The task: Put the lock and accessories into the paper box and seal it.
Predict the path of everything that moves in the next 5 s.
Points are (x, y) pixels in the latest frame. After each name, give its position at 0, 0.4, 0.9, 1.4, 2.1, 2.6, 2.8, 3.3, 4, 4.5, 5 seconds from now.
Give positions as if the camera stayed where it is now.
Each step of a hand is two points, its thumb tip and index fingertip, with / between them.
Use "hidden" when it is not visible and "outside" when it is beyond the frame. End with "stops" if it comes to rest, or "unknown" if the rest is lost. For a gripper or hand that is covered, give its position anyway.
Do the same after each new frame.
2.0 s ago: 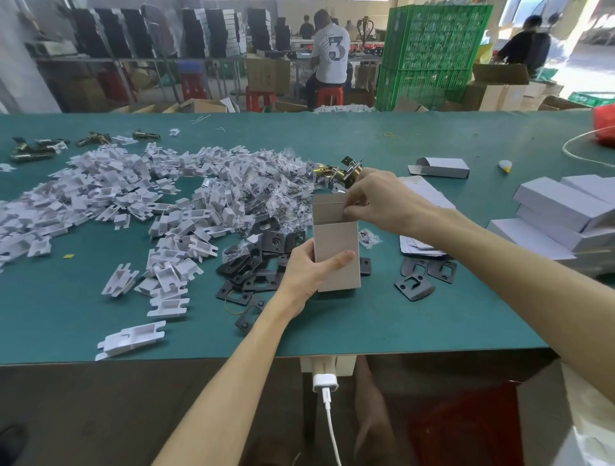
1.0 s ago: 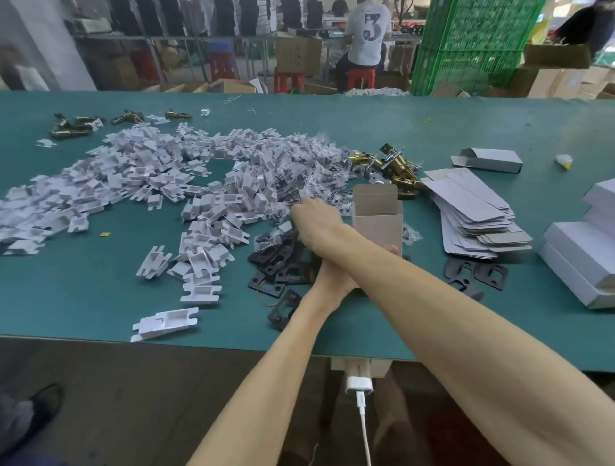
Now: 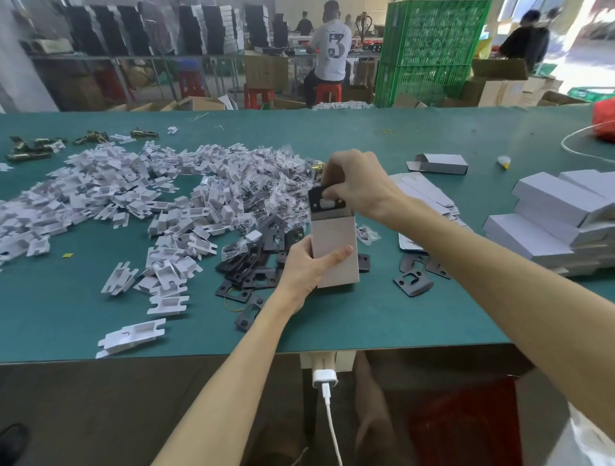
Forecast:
white paper box: (334, 246) (335, 246) (335, 248) (334, 244) (334, 243) (334, 244) (333, 245) (334, 246) (332, 249) (334, 259) (340, 267)
small clear bag of screws: (368, 234) (368, 234) (368, 234) (368, 234) (364, 232) (355, 182) (329, 192) hidden hidden hidden hidden
left hand: (350, 248)/(337, 237) (351, 249)/(337, 237) (350, 249)/(338, 240) (350, 249)/(337, 237) (348, 249)/(336, 238) (348, 247)/(337, 236) (350, 248)/(338, 237) (349, 249)/(336, 240) (338, 228)/(333, 235) (323, 233)/(324, 220) (326, 238)/(330, 237)
right hand: (327, 194)/(327, 186) (334, 208)/(333, 201) (325, 207)/(330, 214) (353, 152)/(351, 173) (372, 232)/(365, 226) (366, 176)/(358, 168) (334, 189)/(326, 184) (344, 211)/(329, 221) (346, 233)/(352, 201) (354, 240)/(358, 222) (356, 243)/(349, 238)

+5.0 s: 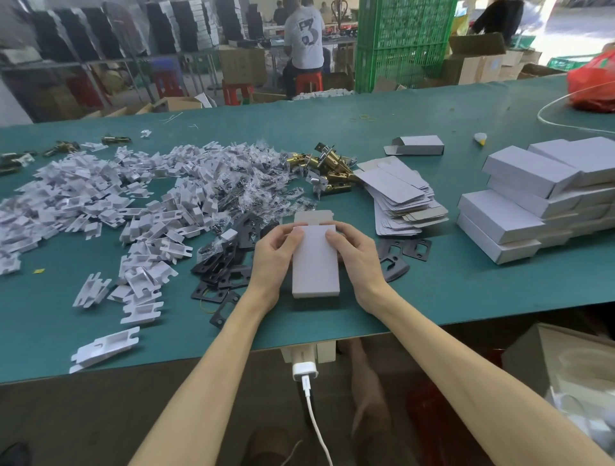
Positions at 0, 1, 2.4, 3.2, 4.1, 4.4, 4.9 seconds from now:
white paper box: (315, 258) (314, 267) (316, 234) (310, 227) (303, 220) (301, 223) (298, 230)
left hand: (299, 231)/(304, 229) (309, 236)/(312, 232) (317, 250)/(308, 224) (319, 247)/(312, 225) (315, 245)/(309, 226) (322, 248)/(316, 229) (315, 243)/(308, 235)
right hand: (329, 233)/(322, 229) (322, 235)/(314, 238) (318, 254)/(321, 228) (315, 238)/(316, 230) (319, 231)/(310, 210) (315, 228)/(312, 218) (320, 228)/(310, 218)

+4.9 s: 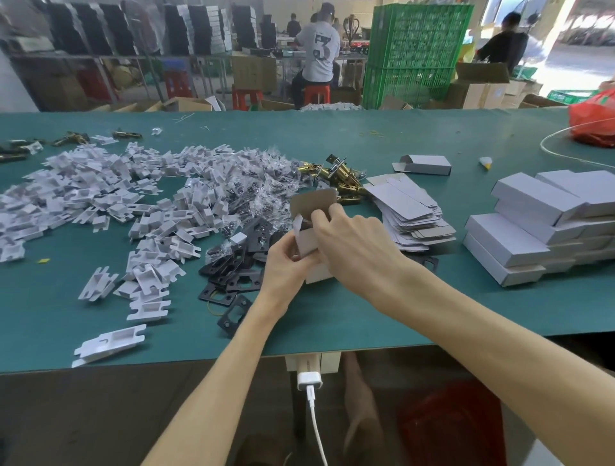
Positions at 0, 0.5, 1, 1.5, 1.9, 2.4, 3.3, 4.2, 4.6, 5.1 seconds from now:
white paper box: (311, 238) (323, 247) (321, 263) (324, 272) (327, 277) (334, 252) (338, 262) (341, 258) (346, 259) (336, 257)
left hand: (326, 253)/(321, 244) (325, 242)/(321, 234) (314, 236)/(311, 212) (312, 239)/(320, 242) (312, 243)/(321, 240) (305, 235)/(281, 207) (303, 237)/(310, 236) (311, 243)/(321, 230) (318, 247)/(318, 227) (309, 244)/(314, 231)
right hand: (334, 239)/(326, 228) (327, 236)/(336, 198) (333, 253)/(338, 230) (337, 251)/(335, 239) (332, 252)/(340, 239) (341, 251)/(348, 243) (353, 241)/(353, 247) (354, 240)/(355, 250) (359, 238)/(360, 250) (332, 251)/(360, 235)

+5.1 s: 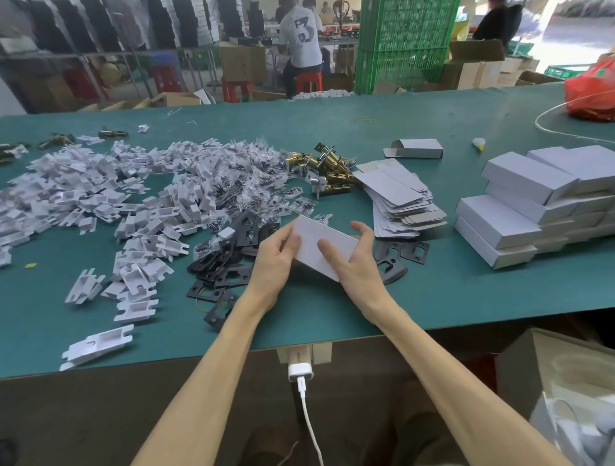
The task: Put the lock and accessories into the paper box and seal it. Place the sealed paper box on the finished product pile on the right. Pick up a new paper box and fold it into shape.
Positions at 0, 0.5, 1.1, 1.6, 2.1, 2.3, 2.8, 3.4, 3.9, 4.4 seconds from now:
white paper box: (323, 247) (316, 250) (463, 192) (493, 204) (503, 205) stops
white folding paper box: (389, 184) (389, 184) (389, 184) (389, 184) (386, 181) (388, 183) (342, 181) (268, 226) (282, 232) (280, 229)
left hand: (297, 235)/(302, 222) (298, 234)/(303, 221) (300, 231)/(315, 232) (300, 233)/(316, 237) (299, 233)/(316, 239) (298, 232)/(316, 239) (295, 228)/(311, 231) (278, 213)/(297, 208) (300, 232)/(310, 218) (305, 240)/(309, 210)
right hand: (320, 241)/(348, 224) (300, 271)/(318, 227) (447, 203)/(472, 173) (488, 216)/(488, 193) (381, 204)/(398, 182) (388, 205)/(396, 203) (383, 181)/(375, 195) (310, 261)/(308, 247) (322, 258)/(319, 244) (320, 253)/(320, 239)

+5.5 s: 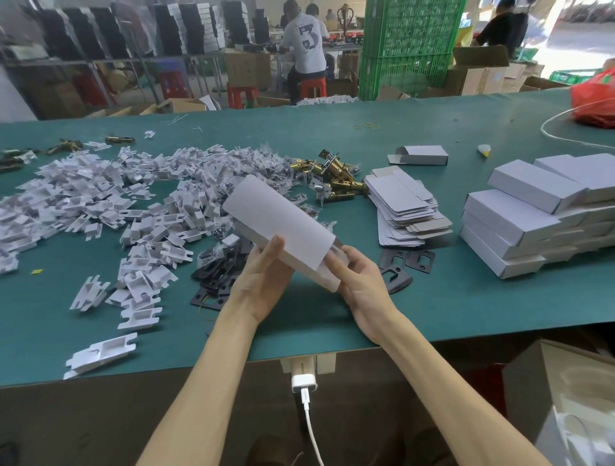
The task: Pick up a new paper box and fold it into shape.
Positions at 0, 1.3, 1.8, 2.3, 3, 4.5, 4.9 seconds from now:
white folding paper box: (283, 232) (312, 264) (319, 260) (324, 275) (325, 280) (306, 266) (313, 247)
left hand: (290, 233)/(300, 217) (303, 241)/(306, 234) (310, 243)/(307, 222) (311, 245)/(319, 239) (309, 244)/(309, 227) (281, 230)/(283, 232) (286, 233)/(285, 227)
right hand: (326, 253)/(322, 252) (334, 251)/(319, 265) (321, 249)/(329, 219) (331, 248)/(336, 232) (331, 250)/(329, 241) (306, 266)/(318, 246) (325, 258)/(338, 245)

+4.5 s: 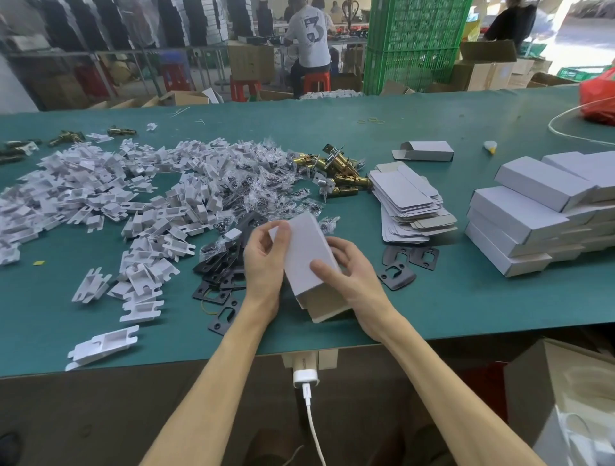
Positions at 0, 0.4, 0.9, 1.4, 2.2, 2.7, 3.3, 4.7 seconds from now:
white folding paper box: (309, 261) (317, 242) (320, 235) (334, 243) (328, 244) (327, 244) (327, 247) (332, 245)
left hand: (285, 225)/(286, 227) (290, 227)/(289, 222) (295, 240)/(288, 212) (302, 253)/(307, 236) (280, 232)/(281, 222) (282, 231)/(290, 222) (280, 238)/(290, 224) (282, 234)/(299, 229)
right hand: (310, 262)/(322, 241) (329, 253)/(342, 240) (358, 235)/(349, 235) (353, 242)/(352, 238) (338, 254)/(335, 246) (334, 254)/(332, 244) (331, 257)/(331, 244) (330, 253)/(336, 238)

